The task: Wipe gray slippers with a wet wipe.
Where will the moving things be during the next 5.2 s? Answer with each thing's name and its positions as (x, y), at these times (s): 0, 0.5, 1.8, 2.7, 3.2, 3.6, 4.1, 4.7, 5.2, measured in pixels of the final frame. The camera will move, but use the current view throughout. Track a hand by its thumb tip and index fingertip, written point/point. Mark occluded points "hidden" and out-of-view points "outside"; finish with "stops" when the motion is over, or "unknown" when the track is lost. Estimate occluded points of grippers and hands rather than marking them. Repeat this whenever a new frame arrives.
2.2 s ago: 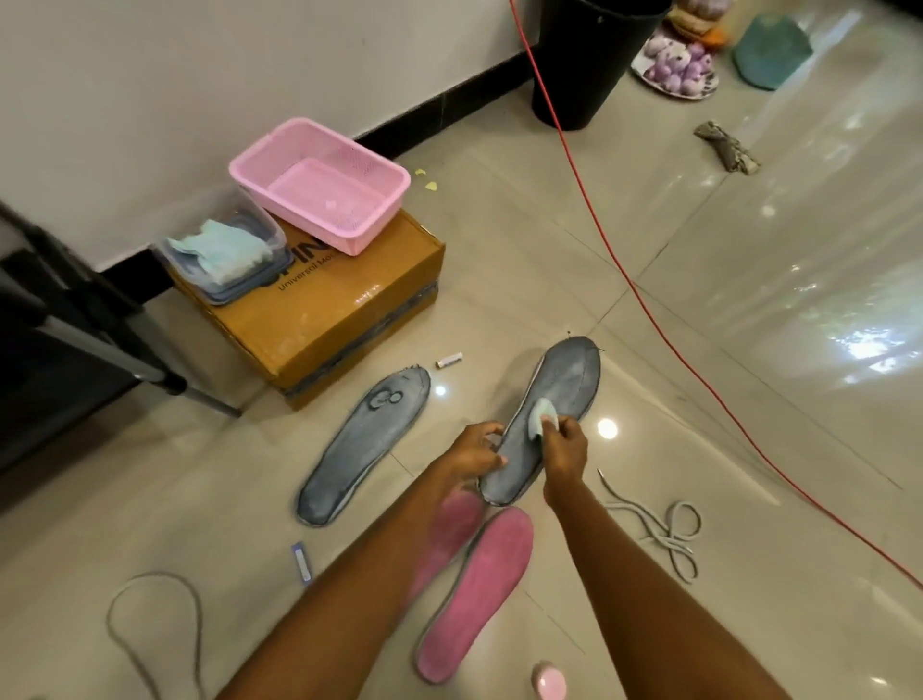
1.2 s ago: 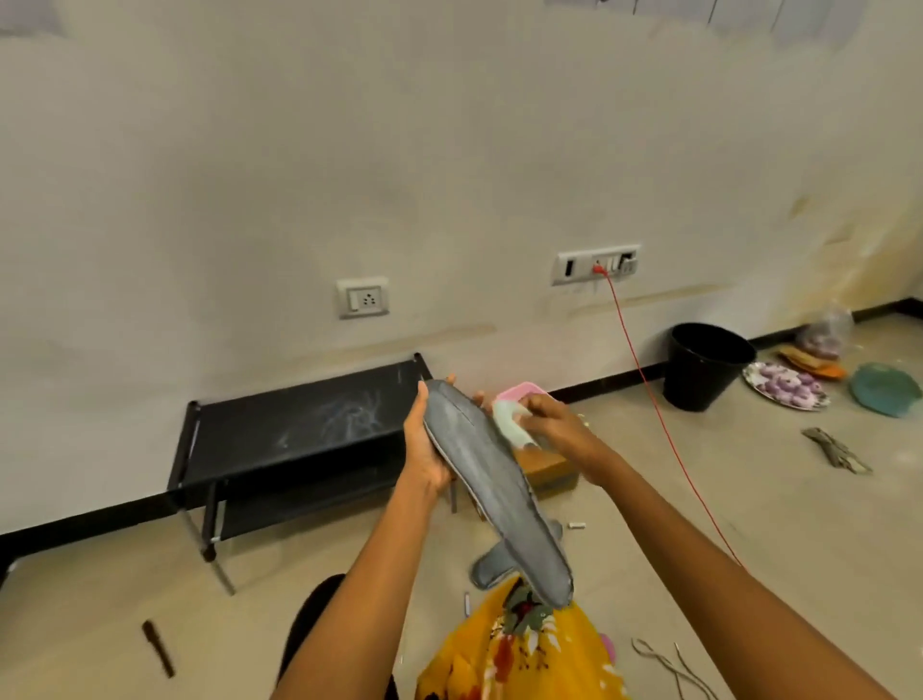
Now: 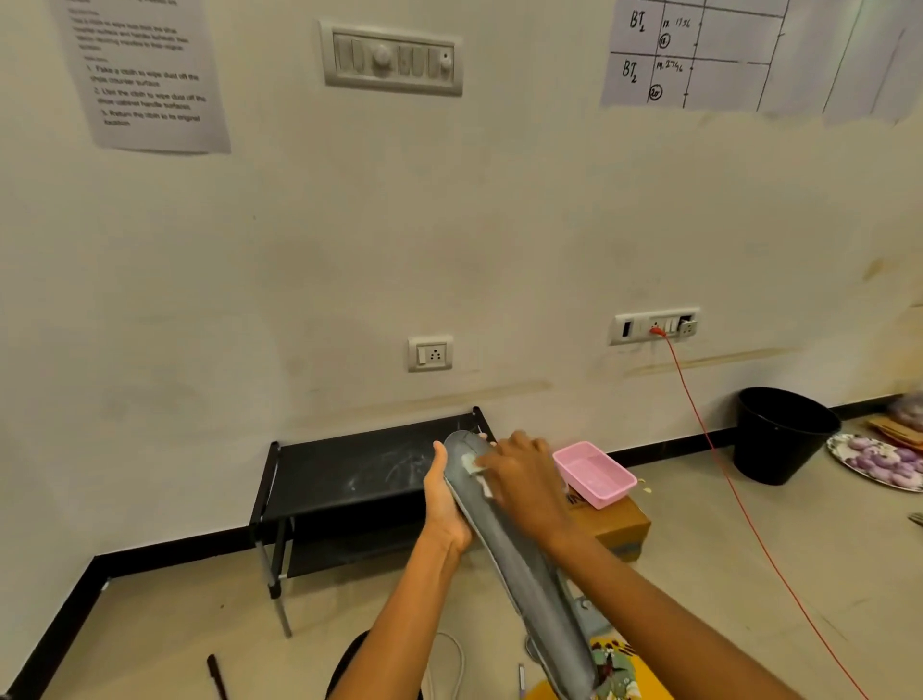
gray slipper insole: (521, 560) (518, 557) (498, 547) (467, 559) (479, 545) (473, 526) (463, 527) (441, 519) (446, 500)
white wet wipe: (475, 466) (449, 455) (477, 466) (433, 517) (454, 486) (476, 477) (456, 485) (434, 522) (470, 483)
left hand: (443, 440)/(495, 448) (431, 440)/(481, 449) (410, 445)/(465, 443) (389, 461)/(448, 461) (395, 461)/(443, 458) (399, 454)/(453, 458) (401, 462)/(459, 465) (391, 459)/(451, 462) (385, 447)/(448, 444)
right hand: (489, 487)/(484, 472) (456, 471)/(451, 474) (472, 471)/(474, 460) (440, 513)/(437, 507) (456, 477)/(458, 473) (478, 477)/(474, 470) (461, 478)/(456, 480) (442, 522)/(434, 512) (470, 486)/(467, 477)

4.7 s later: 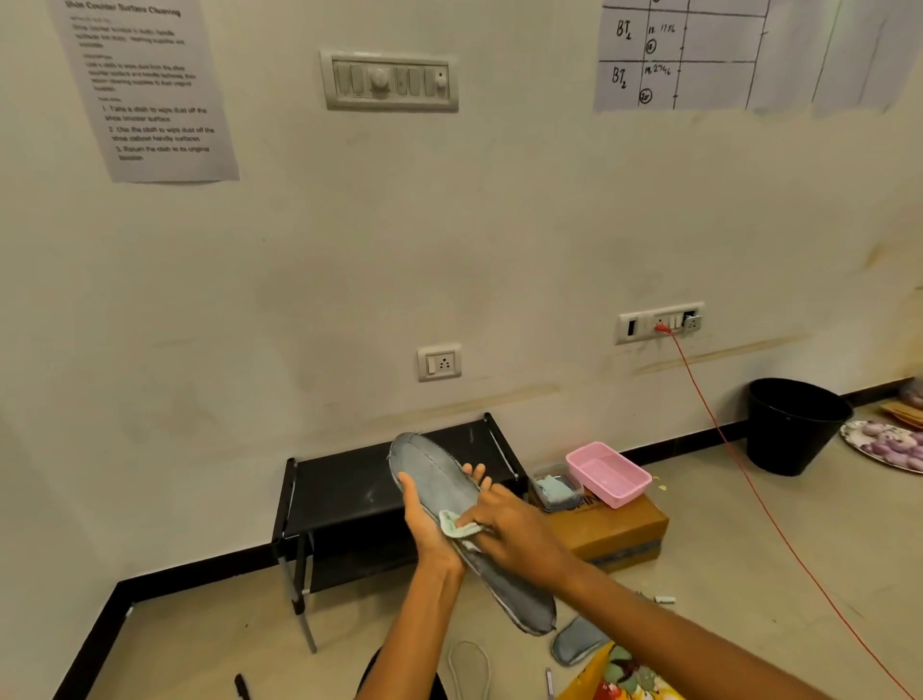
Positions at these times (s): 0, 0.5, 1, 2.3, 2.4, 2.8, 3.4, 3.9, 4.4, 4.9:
gray slipper insole: (464, 522) (468, 503) (451, 490) (455, 482) (455, 475) (451, 479) (435, 477) (422, 476) (433, 477) (430, 465)
white wet wipe: (459, 525) (491, 485) (454, 514) (479, 479) (481, 470) (474, 484) (476, 494) (454, 527) (462, 506) (483, 492)
left hand: (413, 466)/(470, 466) (406, 454)/(467, 449) (423, 468)/(481, 472) (421, 454)/(487, 455) (431, 455)/(489, 459) (414, 466)/(478, 469) (401, 461)/(469, 458) (407, 466)/(463, 475) (412, 474)/(475, 478) (431, 466)/(485, 470)
right hand: (467, 525)/(459, 515) (492, 488)/(488, 480) (462, 515)/(458, 507) (479, 477)/(473, 478) (483, 469)/(477, 467) (485, 481)/(478, 471) (476, 492)/(475, 481) (460, 524)/(457, 514) (470, 501)/(464, 490) (480, 490)/(482, 488)

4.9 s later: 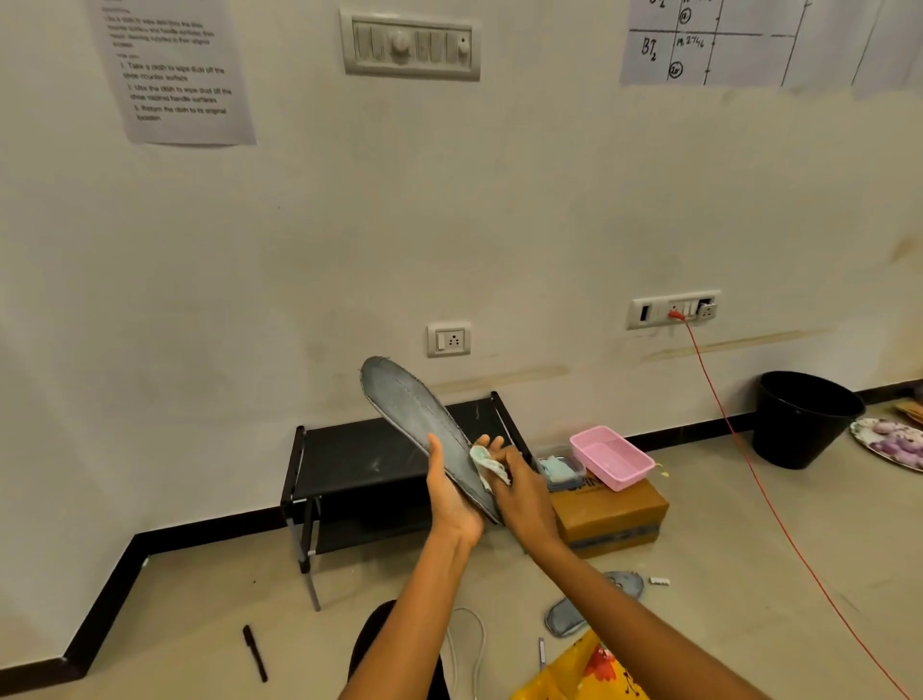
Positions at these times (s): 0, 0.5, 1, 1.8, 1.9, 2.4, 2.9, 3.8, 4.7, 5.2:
gray slipper insole: (437, 434) (429, 440) (421, 440) (425, 456) (426, 449) (424, 435) (434, 449) (461, 447) (461, 463) (479, 483)
white wet wipe: (487, 463) (453, 492) (497, 447) (479, 495) (472, 492) (512, 477) (465, 483) (484, 459) (461, 484) (486, 473)
left hand: (438, 436)/(490, 443) (422, 442)/(482, 446) (409, 439)/(463, 439) (411, 451)/(472, 449) (412, 448)/(473, 444) (414, 431)/(468, 433) (427, 446)/(480, 456) (458, 451)/(494, 452) (430, 439)/(482, 444) (455, 448)/(497, 450)
right hand: (485, 462)/(487, 459) (460, 492)/(453, 482) (512, 451)/(501, 434) (493, 529)/(475, 499) (487, 539)/(467, 504) (521, 496)/(510, 468) (484, 521)/(469, 503) (496, 459)/(484, 432) (462, 480)/(457, 481) (491, 464)/(489, 477)

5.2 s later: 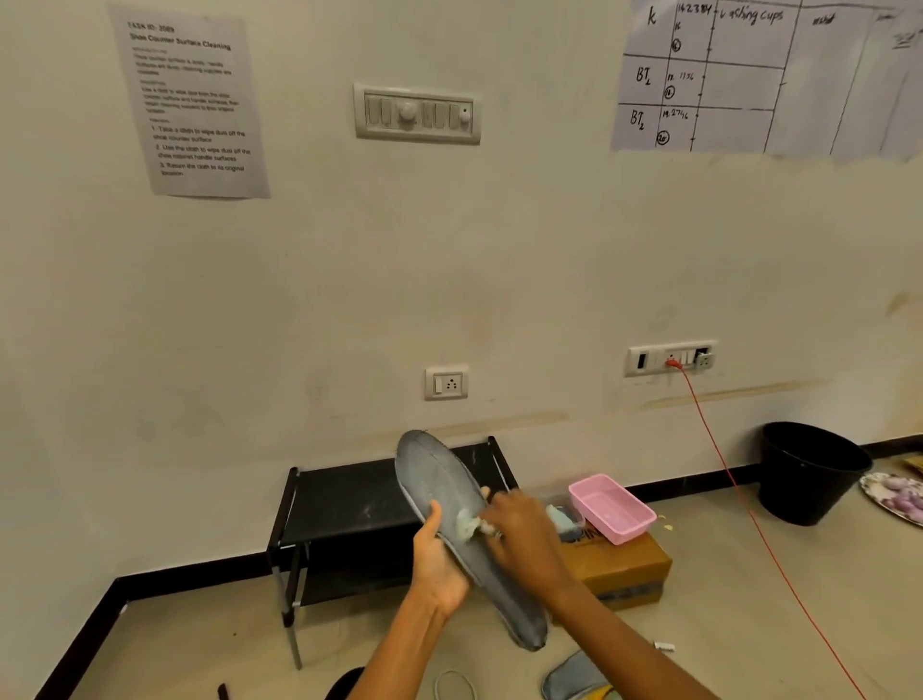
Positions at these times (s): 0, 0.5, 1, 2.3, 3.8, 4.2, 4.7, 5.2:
gray slipper insole: (466, 535) (483, 538) (465, 542) (484, 574) (491, 595) (491, 594) (495, 607) (487, 582)
white wet wipe: (473, 525) (488, 494) (462, 511) (471, 488) (453, 494) (444, 477) (459, 478) (469, 472)
left hand: (443, 498)/(485, 501) (455, 509)/(490, 512) (424, 488)/(471, 498) (451, 504)/(487, 513) (425, 487)/(473, 492) (431, 475)/(481, 481) (423, 484)/(478, 493) (425, 470)/(475, 476)
right hand: (478, 516)/(476, 530) (489, 490)/(489, 500) (461, 503)/(472, 505) (469, 487)/(467, 493) (462, 487)/(456, 493) (462, 484)/(449, 482) (465, 480)/(456, 469) (471, 473)/(461, 470)

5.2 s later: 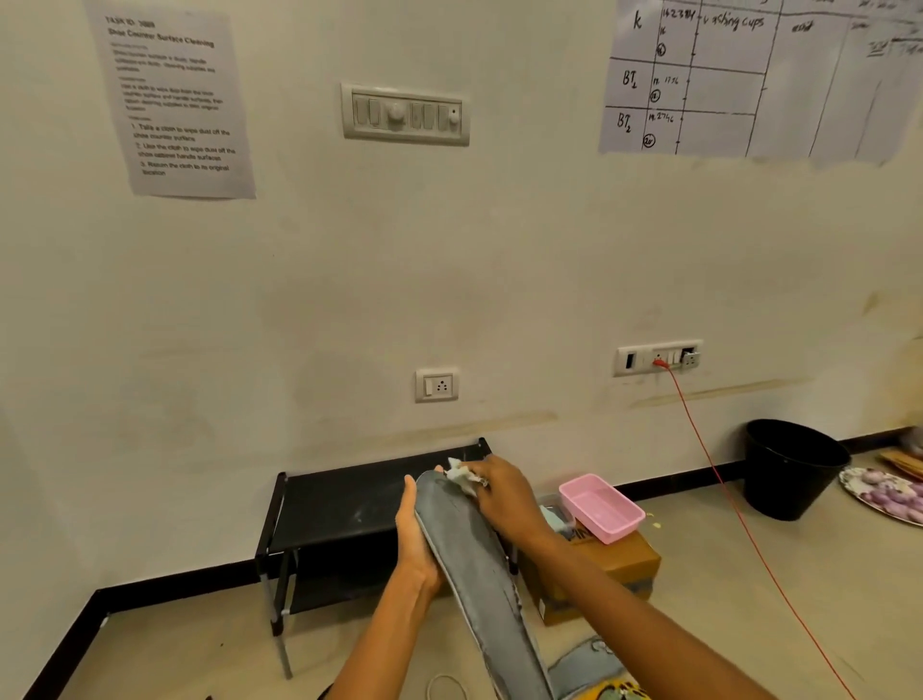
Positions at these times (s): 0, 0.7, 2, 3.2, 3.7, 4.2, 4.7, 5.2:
gray slipper insole: (482, 586) (483, 596) (464, 576) (452, 529) (444, 544) (443, 518) (442, 525) (433, 515)
white wet wipe: (463, 475) (445, 505) (446, 531) (451, 554) (457, 571) (455, 516) (464, 492) (455, 550)
left hand: (418, 474)/(469, 479) (410, 476)/(438, 467) (456, 495)/(488, 492) (422, 490)/(461, 495) (413, 507)/(453, 507) (429, 512)/(471, 508) (424, 513)/(464, 511) (417, 506)/(454, 506)
right hand: (465, 476)/(454, 473) (452, 509)/(440, 500) (430, 530)/(441, 515) (450, 557)/(455, 542) (451, 576)/(462, 570) (462, 515)/(467, 507) (472, 493)/(471, 485) (470, 554)/(459, 542)

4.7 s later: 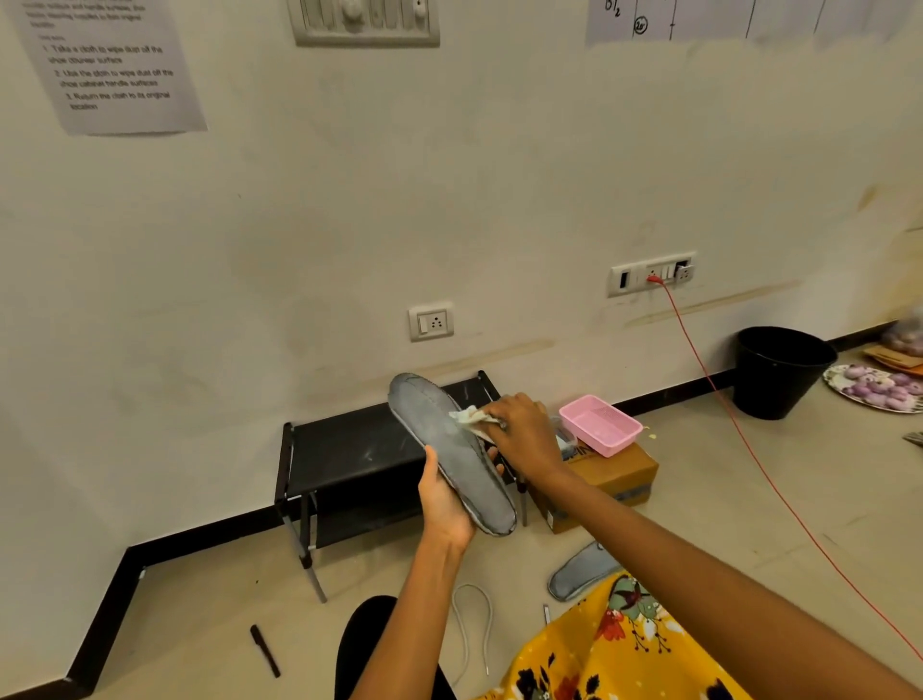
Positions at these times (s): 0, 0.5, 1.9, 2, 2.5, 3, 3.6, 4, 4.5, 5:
gray slipper insole: (454, 452) (444, 443) (423, 417) (424, 413) (435, 418) (535, 431) (659, 512) (628, 575) (622, 574) (617, 559)
white wet wipe: (473, 419) (470, 473) (472, 436) (464, 449) (458, 455) (546, 419) (674, 521) (640, 588) (633, 587) (616, 521)
left hand: (435, 443)/(474, 437) (427, 437)/(463, 434) (411, 418)/(460, 418) (416, 414)/(463, 418) (428, 422)/(474, 429) (531, 441)/(557, 457) (622, 539)/(624, 534) (588, 596)/(596, 588) (582, 596)/(589, 583) (602, 525)/(602, 524)
right hand: (481, 419)/(479, 412) (485, 475)/(473, 466) (473, 436)/(469, 444) (471, 448)/(473, 447) (468, 456)/(465, 448) (552, 420)/(548, 419) (674, 529)/(670, 525) (642, 595)/(642, 602) (636, 591)/(631, 591) (622, 524)/(620, 525)

